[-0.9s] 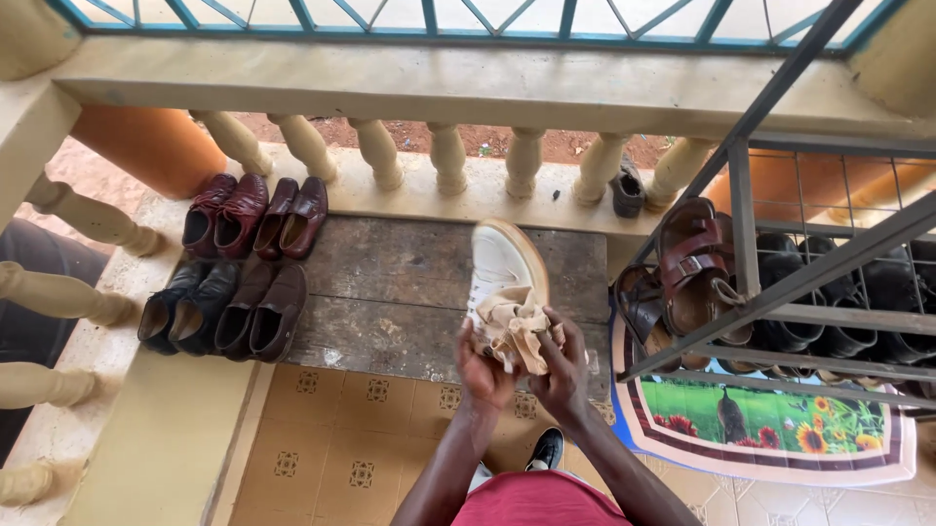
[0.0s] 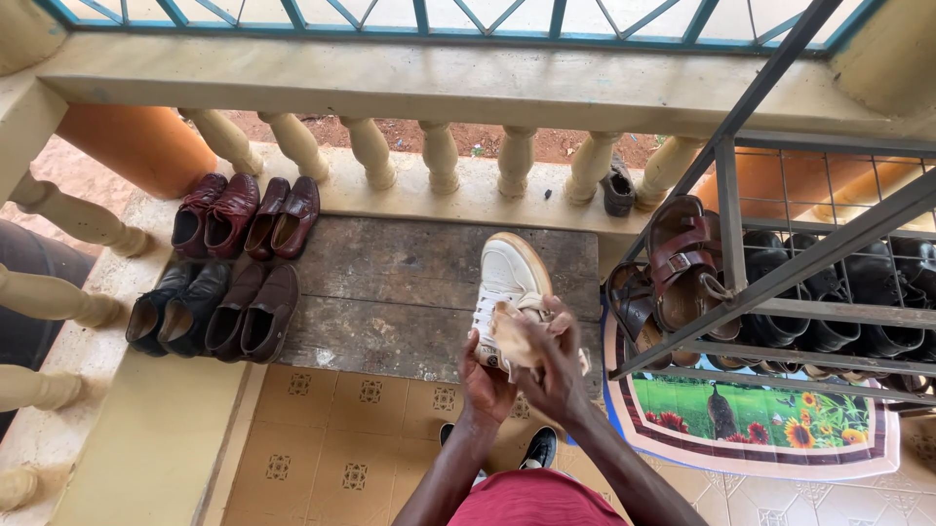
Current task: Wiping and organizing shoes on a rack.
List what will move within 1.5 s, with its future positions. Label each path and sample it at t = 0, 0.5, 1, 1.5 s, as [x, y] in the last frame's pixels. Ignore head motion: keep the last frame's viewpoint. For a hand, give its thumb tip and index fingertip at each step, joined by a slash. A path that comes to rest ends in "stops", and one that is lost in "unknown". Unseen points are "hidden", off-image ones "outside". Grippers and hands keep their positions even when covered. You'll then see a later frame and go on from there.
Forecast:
white sneaker with black stripes: [510, 297] [516, 302] [488, 295] [502, 293]
beige wiping cloth: [518, 332] [537, 342] [525, 368] [520, 324]
left hand: [472, 331]/[501, 314] [484, 335]/[509, 319] [449, 321]/[476, 301] [471, 324]/[499, 310]
right hand: [518, 359]/[532, 316] [528, 337]/[547, 303] [525, 373]/[543, 341] [518, 342]/[534, 305]

